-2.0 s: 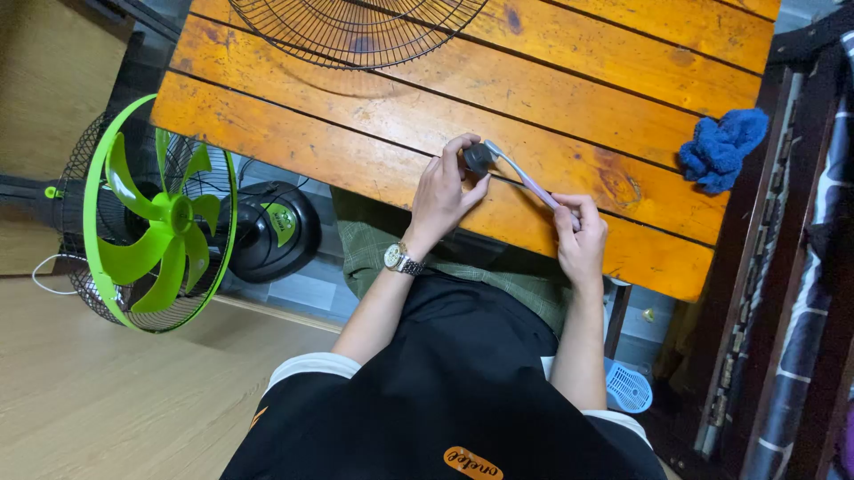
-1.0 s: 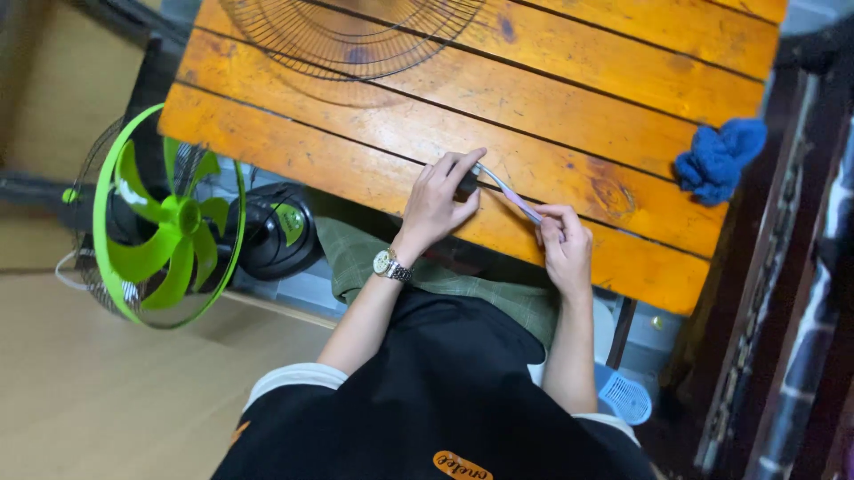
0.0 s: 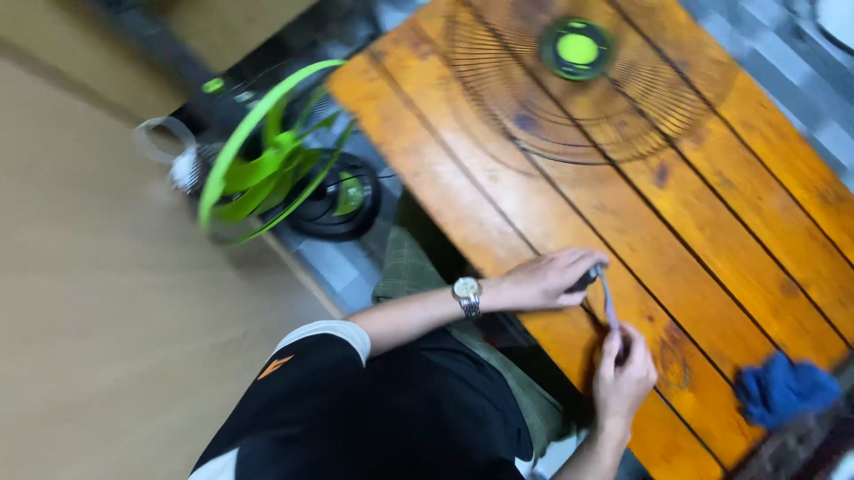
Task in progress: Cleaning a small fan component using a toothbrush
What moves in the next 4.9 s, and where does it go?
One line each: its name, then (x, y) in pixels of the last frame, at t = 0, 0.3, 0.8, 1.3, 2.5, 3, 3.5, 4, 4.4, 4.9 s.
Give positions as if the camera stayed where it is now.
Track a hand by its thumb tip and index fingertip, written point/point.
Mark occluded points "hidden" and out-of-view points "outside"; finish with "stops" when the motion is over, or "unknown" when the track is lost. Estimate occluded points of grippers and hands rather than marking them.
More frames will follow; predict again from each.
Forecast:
black round fan cap: (583, 279) (693, 217) (704, 188) (710, 174) (699, 168) (692, 171) (680, 176) (648, 195) (666, 187) (661, 192)
purple and gray toothbrush: (610, 308) (735, 260) (765, 207) (757, 196) (720, 199) (699, 205) (718, 201) (687, 213) (695, 205) (677, 218)
left hand: (584, 295)/(607, 265) (689, 244)/(720, 203) (701, 208)/(725, 173) (715, 179)/(725, 154) (700, 152)/(718, 142) (690, 148)/(718, 158) (678, 152)/(709, 169) (637, 177)/(650, 190) (670, 163)/(687, 182) (659, 167)/(672, 185)
right hand: (615, 335)/(618, 327) (720, 287)/(721, 280) (764, 225)/(737, 226) (754, 217)/(742, 218) (732, 214)/(714, 231) (714, 214)/(697, 233) (733, 214)/(707, 233) (698, 224)/(686, 226) (708, 216)/(690, 226) (682, 236)/(675, 230)

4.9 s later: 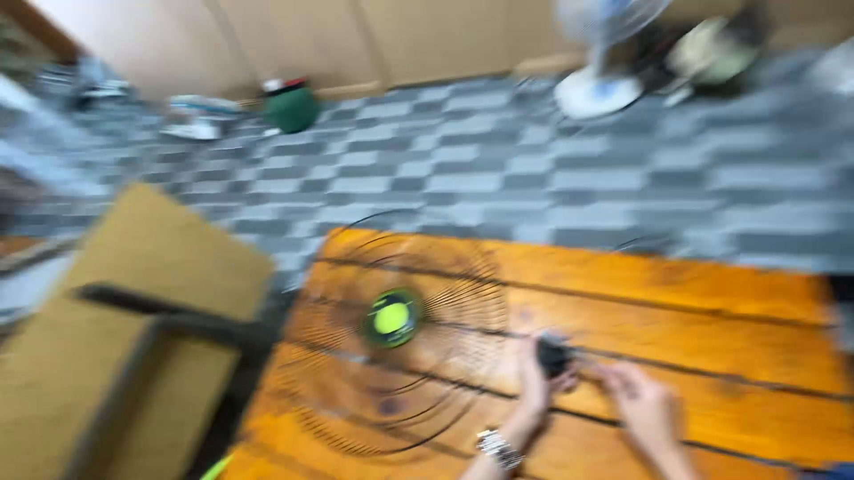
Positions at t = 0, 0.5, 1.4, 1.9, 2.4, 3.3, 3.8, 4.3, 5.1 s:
black round fan cap: (552, 355) (555, 361) (545, 358) (552, 357) (544, 347) (574, 347) (562, 354) (549, 346) (544, 345)
purple and gray toothbrush: (590, 363) (591, 374) (581, 364) (593, 368) (600, 358) (625, 348) (602, 356) (580, 365) (585, 353)
left hand: (531, 338)/(557, 341) (535, 338)/(566, 346) (525, 338)/(557, 345) (531, 333)/(571, 347) (521, 323)/(560, 335) (602, 364)/(579, 327) (542, 332)/(570, 330) (528, 327)/(562, 328) (521, 326)/(556, 330)
right hand: (606, 378)/(600, 372) (604, 381)/(610, 391) (594, 370)/(598, 385) (610, 375)/(609, 389) (619, 366)/(621, 381) (641, 358)/(632, 372) (620, 360)/(618, 381) (596, 370)/(601, 386) (605, 365)/(613, 386)

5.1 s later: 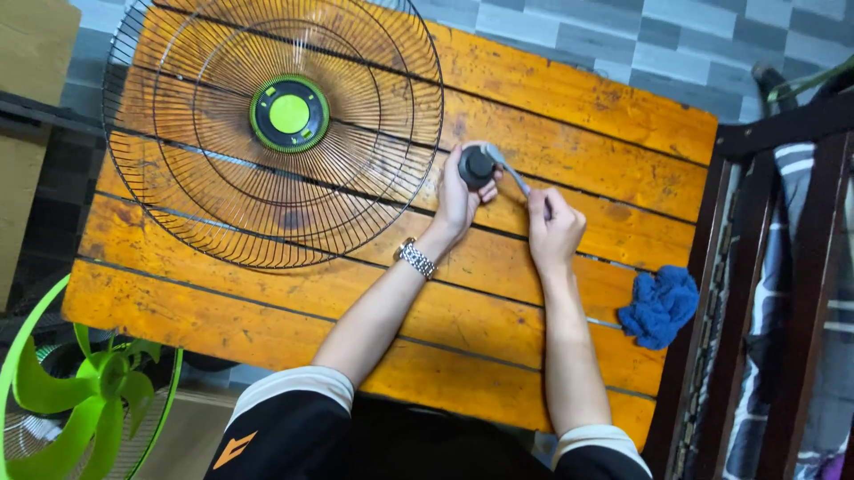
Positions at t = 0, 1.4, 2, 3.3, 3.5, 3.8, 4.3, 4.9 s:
black round fan cap: (476, 167) (496, 149) (500, 144) (498, 140) stops
purple and gray toothbrush: (516, 177) (539, 167) (539, 166) (529, 173) (538, 167) (524, 177) (544, 168) (539, 164)
left hand: (456, 143)/(492, 151) (482, 145)/(493, 137) (488, 151)/(486, 149) (484, 152)/(483, 153) (486, 153)/(484, 153) (481, 152)/(479, 151) (486, 147)/(482, 146) (493, 151)/(488, 147)
right hand: (534, 190)/(534, 211) (558, 185)/(553, 198) (556, 186)/(551, 198) (543, 191)/(541, 202) (553, 186)/(548, 202) (537, 194)/(536, 204) (560, 187)/(549, 200) (548, 184)/(545, 181)

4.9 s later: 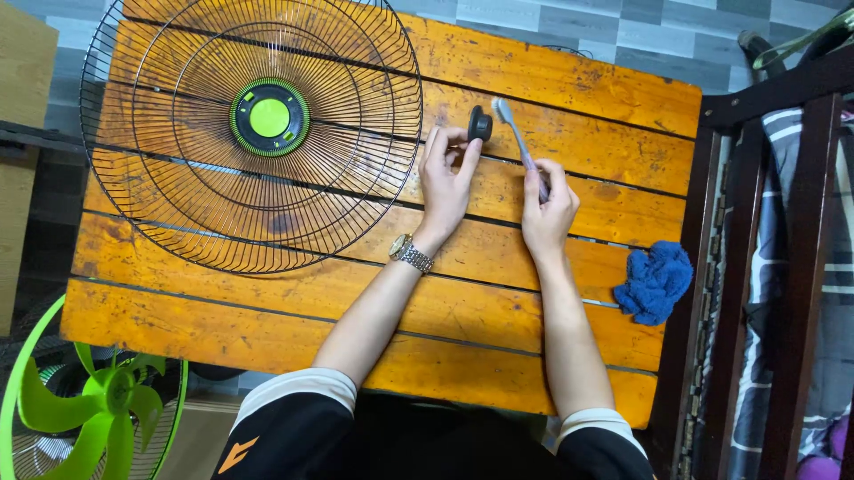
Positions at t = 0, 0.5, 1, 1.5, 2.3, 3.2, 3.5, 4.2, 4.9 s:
black round fan cap: (479, 125) (480, 130) (490, 137) (483, 130) (522, 163) (476, 133) (472, 135) (488, 136) (488, 140)
purple and gray toothbrush: (523, 149) (508, 158) (520, 157) (532, 142) (539, 149) (517, 155) (503, 160) (512, 159) (514, 157)
left hand: (476, 140)/(470, 137) (485, 148)/(475, 143) (489, 147)/(483, 143) (493, 149)/(480, 148) (522, 188)/(513, 185) (469, 137)/(466, 121) (449, 130)/(474, 130) (500, 153)/(472, 114) (498, 156)/(476, 121)
right hand: (534, 169)/(531, 166) (517, 172)/(517, 170) (529, 170)/(535, 170) (541, 169)/(542, 156) (533, 171)/(532, 154) (524, 174)/(517, 161) (518, 174)/(512, 161) (521, 173)/(515, 159) (523, 173)/(520, 165)

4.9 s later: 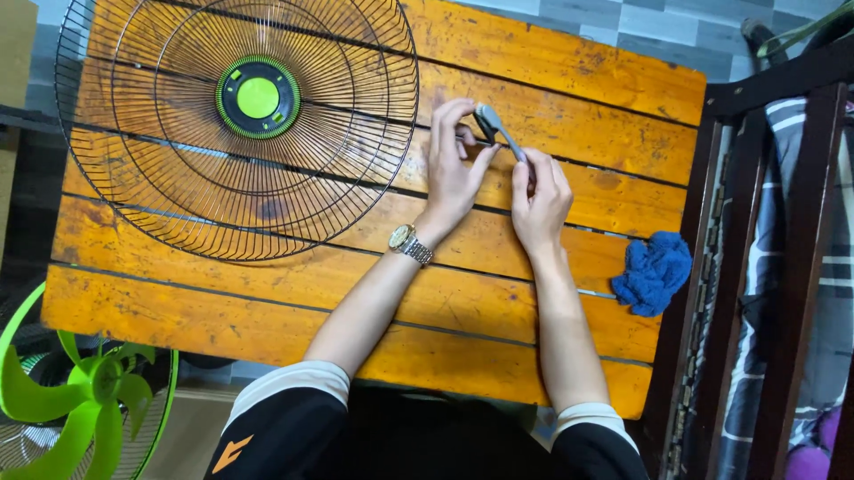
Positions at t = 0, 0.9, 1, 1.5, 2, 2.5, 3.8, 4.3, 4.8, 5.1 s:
black round fan cap: (486, 125) (493, 128) (511, 141) (534, 150) (520, 142) (481, 114) (492, 121) (531, 149) (508, 137) (489, 122)
purple and gray toothbrush: (512, 144) (525, 148) (537, 143) (556, 139) (538, 140) (521, 141) (534, 136) (547, 133) (535, 136) (521, 138)
left hand: (495, 143)/(474, 106) (505, 147)/(481, 108) (517, 161)/(506, 123) (526, 182)/(527, 127) (517, 158)/(512, 110) (491, 135)/(466, 96) (503, 145)/(478, 98) (524, 174)/(531, 124) (518, 163)/(507, 107) (503, 144)/(475, 100)
right hand: (521, 161)/(518, 152) (530, 167)/(530, 156) (526, 164)/(537, 145) (538, 154)/(541, 131) (531, 157)/(535, 129) (526, 158)/(524, 148) (541, 156)/(537, 149) (534, 155)/(537, 137) (535, 157)/(531, 132) (529, 159)/(523, 143)

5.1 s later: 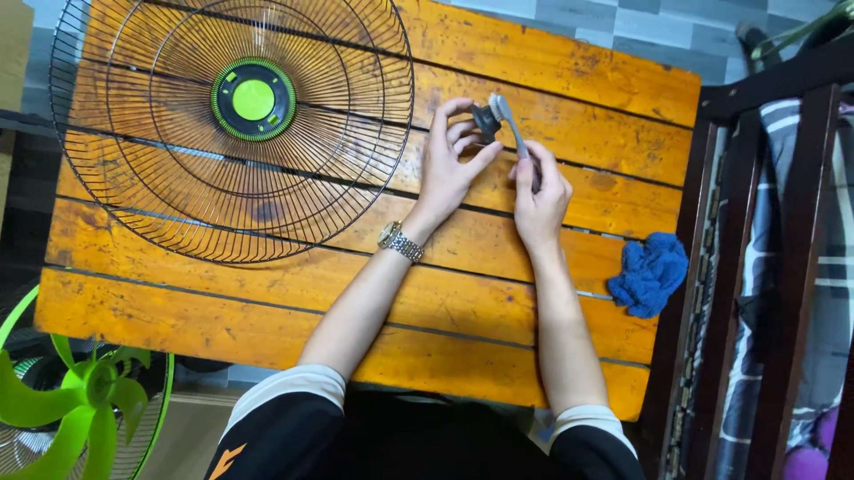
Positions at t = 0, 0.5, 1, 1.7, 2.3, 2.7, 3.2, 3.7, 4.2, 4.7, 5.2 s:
black round fan cap: (486, 123) (479, 123) (477, 121) (478, 123) (512, 150) (527, 152) (495, 124) (480, 116) (485, 120) stops
purple and gray toothbrush: (518, 139) (512, 142) (502, 152) (511, 143) (545, 139) (553, 130) (529, 134) (517, 139) (516, 144) (501, 156) (509, 147)
left hand: (500, 145)/(471, 101) (498, 142)/(464, 108) (493, 145)/(459, 109) (491, 142)/(464, 108) (500, 168)/(510, 143) (525, 179)/(529, 129) (502, 145)/(488, 101) (489, 137)/(466, 97) (491, 142)/(475, 104) (486, 145)/(471, 115) (487, 144)/(472, 112)
right hand: (526, 159)/(520, 144) (520, 160)/(522, 158) (512, 166)/(516, 168) (520, 161)/(523, 162) (535, 156)/(528, 142) (541, 152)/(532, 139) (533, 157)/(531, 129) (521, 161)/(518, 143) (521, 162)/(516, 149) (506, 170)/(499, 159) (515, 165)/(506, 156)

